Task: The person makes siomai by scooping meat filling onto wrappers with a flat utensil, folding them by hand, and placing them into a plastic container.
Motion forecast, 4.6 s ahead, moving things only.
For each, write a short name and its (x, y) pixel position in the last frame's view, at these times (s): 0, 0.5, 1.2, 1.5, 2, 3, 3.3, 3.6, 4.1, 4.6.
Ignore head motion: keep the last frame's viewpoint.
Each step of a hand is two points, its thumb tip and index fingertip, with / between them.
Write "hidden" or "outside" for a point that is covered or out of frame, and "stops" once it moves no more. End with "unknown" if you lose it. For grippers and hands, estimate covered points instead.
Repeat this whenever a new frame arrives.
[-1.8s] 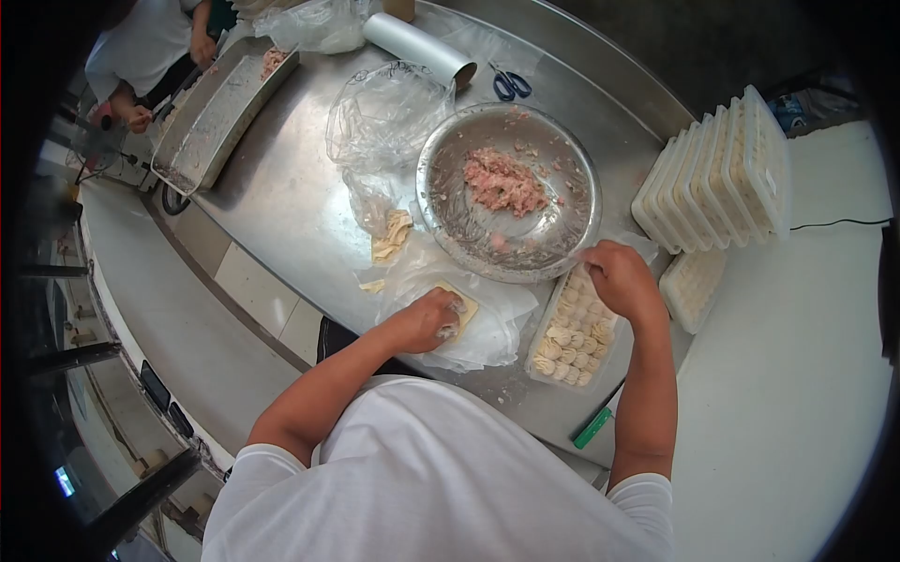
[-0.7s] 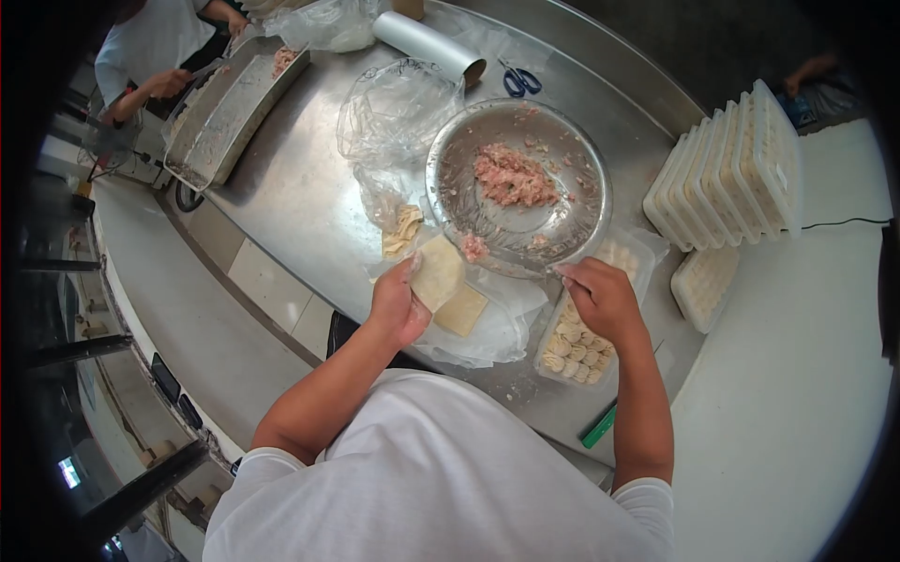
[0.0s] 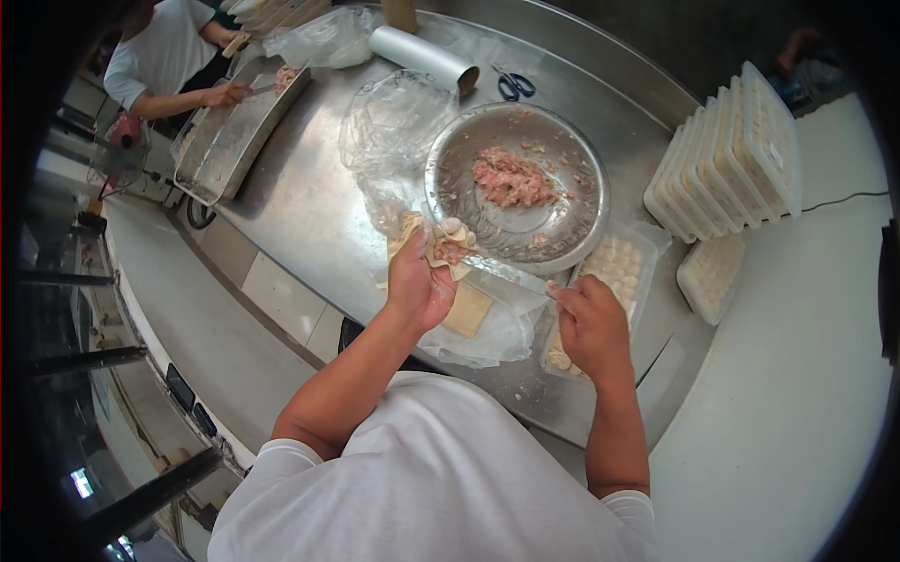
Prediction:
flat metal spatula: (515, 275) (506, 277) (614, 311) (620, 294) (668, 329) (553, 226) (543, 256) (553, 239) (529, 269) (535, 256)
yellow siomai wrapper: (447, 250) (453, 239) (522, 258) (588, 302) (609, 319) hidden hidden hidden hidden hidden
yellow siomai wrapper: (467, 309) (467, 309) (467, 309) (467, 309) (467, 309) (471, 301) (470, 304) (452, 281) (460, 272) (447, 285)
left hand: (416, 224)/(445, 221) (418, 218)/(456, 215) (539, 278)/(536, 258) (609, 295)/(613, 297) (605, 325)/(616, 313) (465, 327)/(474, 314) (461, 327)/(474, 315) (442, 275)/(444, 275) (437, 246)/(464, 240) (424, 263)/(445, 261)
right hand: (563, 309)/(552, 291) (555, 311)/(544, 291) (633, 337)/(633, 325) (592, 328)/(591, 318) (640, 348)/(640, 341) (578, 252)/(577, 255) (583, 264)/(570, 257) (594, 253)/(586, 246) (573, 295)/(561, 283) (583, 273)/(574, 266)

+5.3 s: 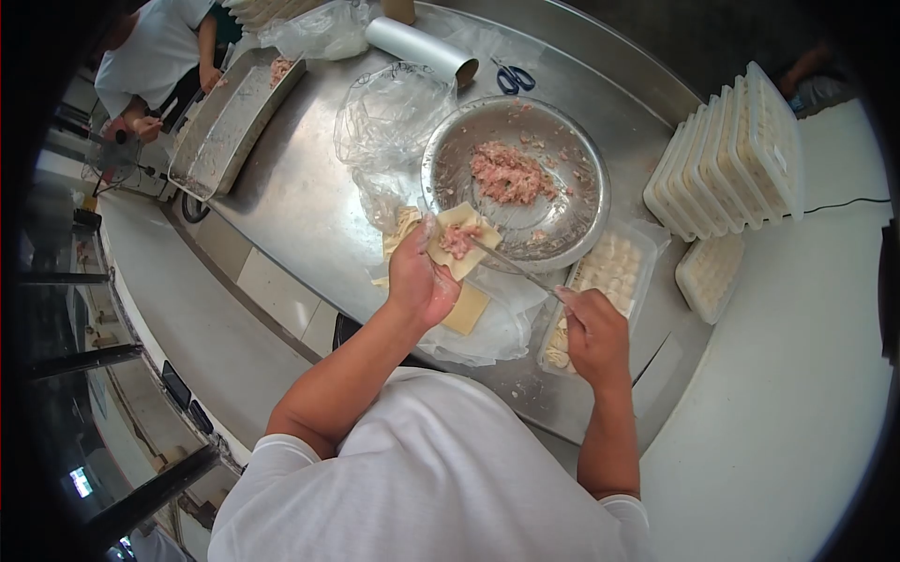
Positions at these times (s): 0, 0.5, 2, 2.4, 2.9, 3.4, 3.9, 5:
flat metal spatula: (520, 271) (548, 246) (540, 290) (611, 284) (647, 314) (664, 334) (648, 304) (550, 242)
yellow siomai wrapper: (460, 240) (451, 232) (492, 257) (481, 242) (591, 344) (599, 317) hidden hidden
yellow siomai wrapper: (465, 308) (465, 308) (465, 308) (465, 308) (465, 308) (465, 308) (465, 308) (435, 266)
left hand: (423, 215)/(457, 209) (413, 213)/(444, 204) (504, 273)/(502, 240) (504, 247)/(497, 243) (586, 357)/(606, 339) (596, 323)/(610, 310) (559, 330)/(591, 319) (411, 251)/(434, 234)
right hand: (571, 310)/(559, 293) (589, 298)/(585, 278) (583, 327)/(573, 308) (617, 328)/(620, 319) (608, 345)/(601, 336) (632, 351)/(631, 349) (646, 339)/(646, 330) (587, 254)/(579, 255)

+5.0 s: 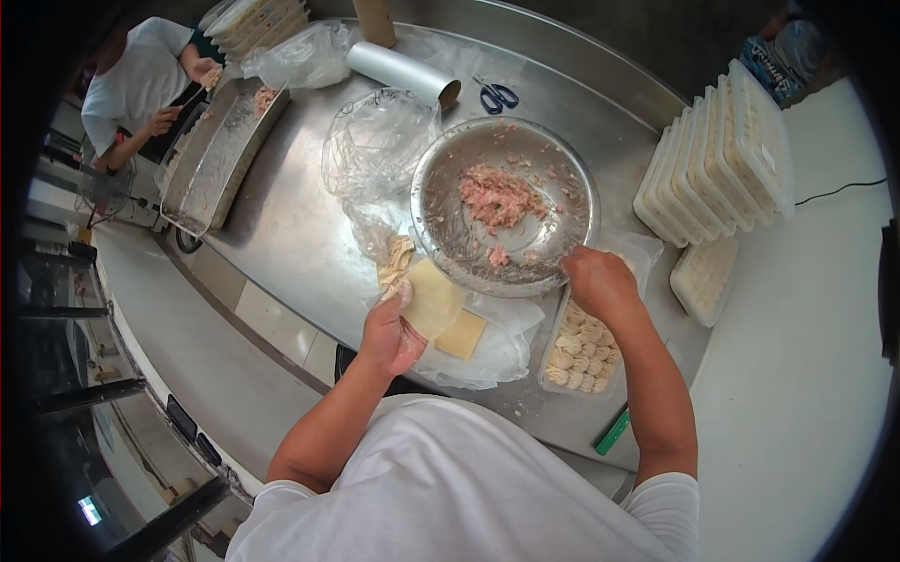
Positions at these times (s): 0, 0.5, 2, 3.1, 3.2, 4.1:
flat metal spatula: (543, 264) (511, 258) (528, 289) (615, 306) (626, 309) (644, 326)
yellow siomai wrapper: (430, 298) (423, 293) (428, 291) (513, 286) (552, 315) (577, 327)
left hand: (405, 285)/(427, 266) (400, 282)/(413, 265) (397, 272)/(420, 268) (541, 287)/(541, 282) (578, 311)/(585, 313) (570, 330)/(586, 322)
right hand: (580, 273)/(572, 275) (553, 274)/(546, 271) (592, 293)/(574, 285) (577, 350)/(579, 344) (568, 349)/(566, 331) (624, 349)/(621, 350)

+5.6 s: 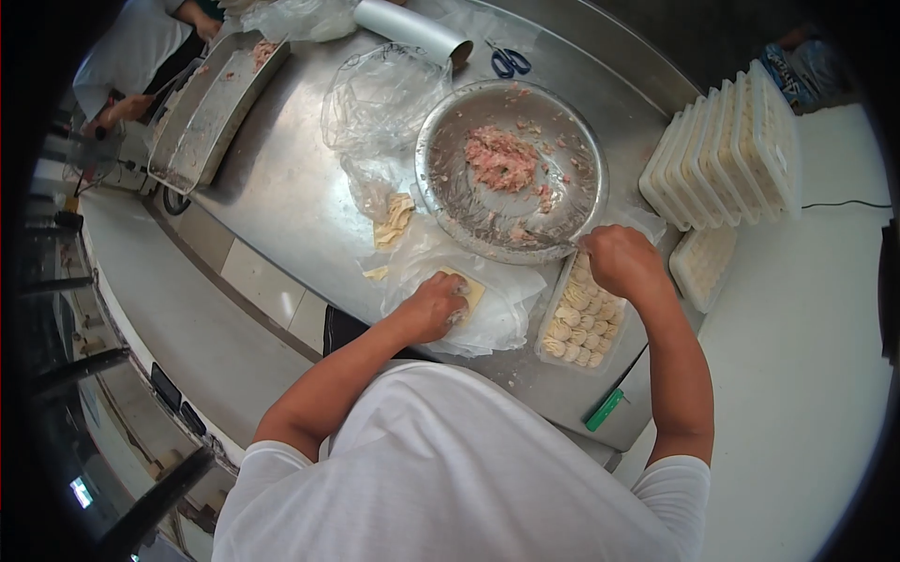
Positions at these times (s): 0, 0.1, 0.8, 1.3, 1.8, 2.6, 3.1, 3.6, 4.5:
flat metal spatula: (554, 244) (553, 245) (543, 247) (537, 256) (542, 271) (664, 306) (645, 309) (647, 312) (566, 178)
yellow siomai wrapper: (461, 292) (463, 294) (432, 237) (480, 226) (485, 233) (606, 321) (622, 292) (618, 300) hidden
left hand: (452, 320)/(463, 307) (457, 310)/(462, 297) (408, 217)/(434, 205) (461, 193)/(489, 193) (509, 261)/(496, 209) (602, 332)/(618, 314) (618, 303)/(622, 293) (621, 307)/(620, 297) (451, 322)/(467, 309)
right hand: (600, 249)/(587, 245) (598, 254)/(583, 250) (597, 262)/(586, 250) (587, 298)/(582, 280) (581, 306)/(576, 286) (615, 328)/(608, 315) (625, 330)/(624, 329) (626, 329)/(620, 329) (593, 209)/(586, 203)

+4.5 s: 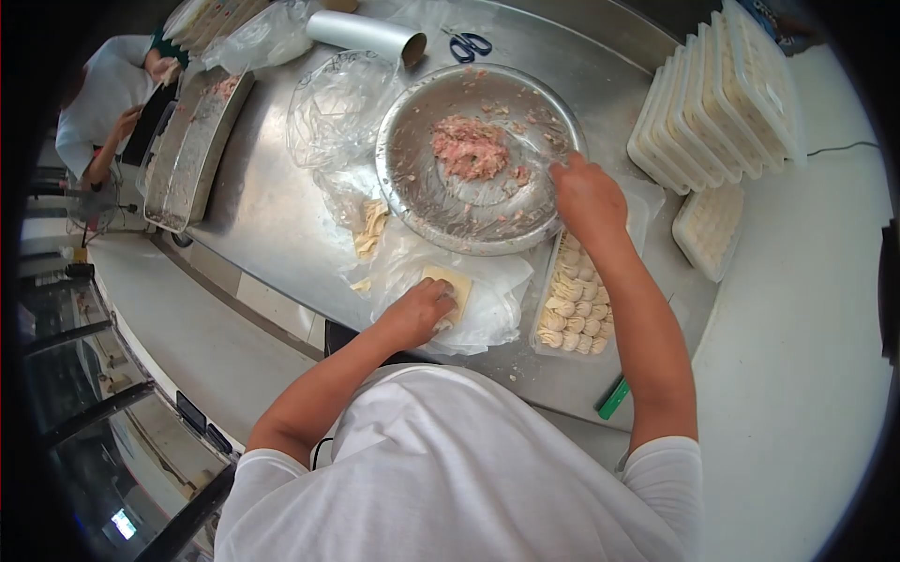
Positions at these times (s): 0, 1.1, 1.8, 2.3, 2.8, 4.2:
flat metal spatula: (534, 156) (516, 214) (502, 275) (521, 231) (489, 269) (670, 287)
yellow siomai wrapper: (447, 291) (404, 276) (429, 274) (424, 259) (417, 242) (600, 313)
left hand: (439, 322)/(453, 307) (376, 262)/(396, 254) (402, 256)/(426, 251) unknown
right hand: (569, 184)/(562, 179) (557, 220)/(548, 216) (565, 293)/(547, 280) (588, 233)/(575, 229) (554, 302)/(536, 289) (618, 314)/(612, 302)

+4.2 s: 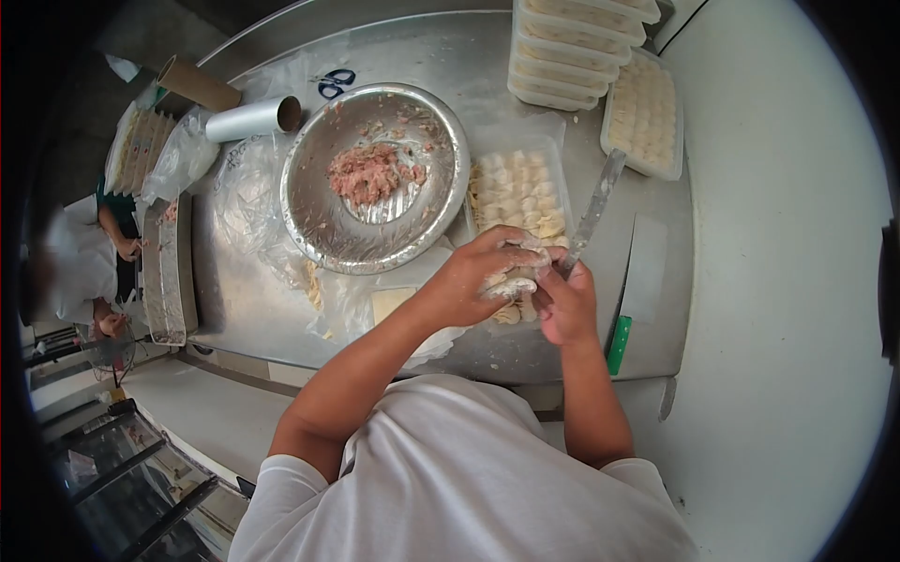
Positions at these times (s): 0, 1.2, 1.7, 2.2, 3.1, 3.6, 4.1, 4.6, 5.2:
flat metal spatula: (593, 211) (426, 167) (422, 211) (421, 183) (413, 201) (368, 273) (340, 274) (357, 246) (407, 200)
yellow siomai wrapper: (392, 303) (394, 309) (396, 307) (347, 310) (337, 291) (347, 274) (322, 259) (300, 269) (369, 289)
left hand: (521, 276)/(533, 253) (407, 331)/(410, 310) (399, 327)/(401, 318) (322, 303)/(333, 286) (302, 286)/(320, 274) (308, 265)/(334, 249) (348, 277)/(315, 240) (306, 263)/(299, 262) (364, 293)/(358, 273)
right hand: (541, 266)/(536, 256) (489, 185)/(479, 171) (459, 193)/(458, 197) (457, 166)/(459, 169) (459, 191)/(458, 191) (434, 266)/(412, 261) (414, 280)/(390, 267) (426, 272)/(421, 252) (382, 298)/(385, 277)

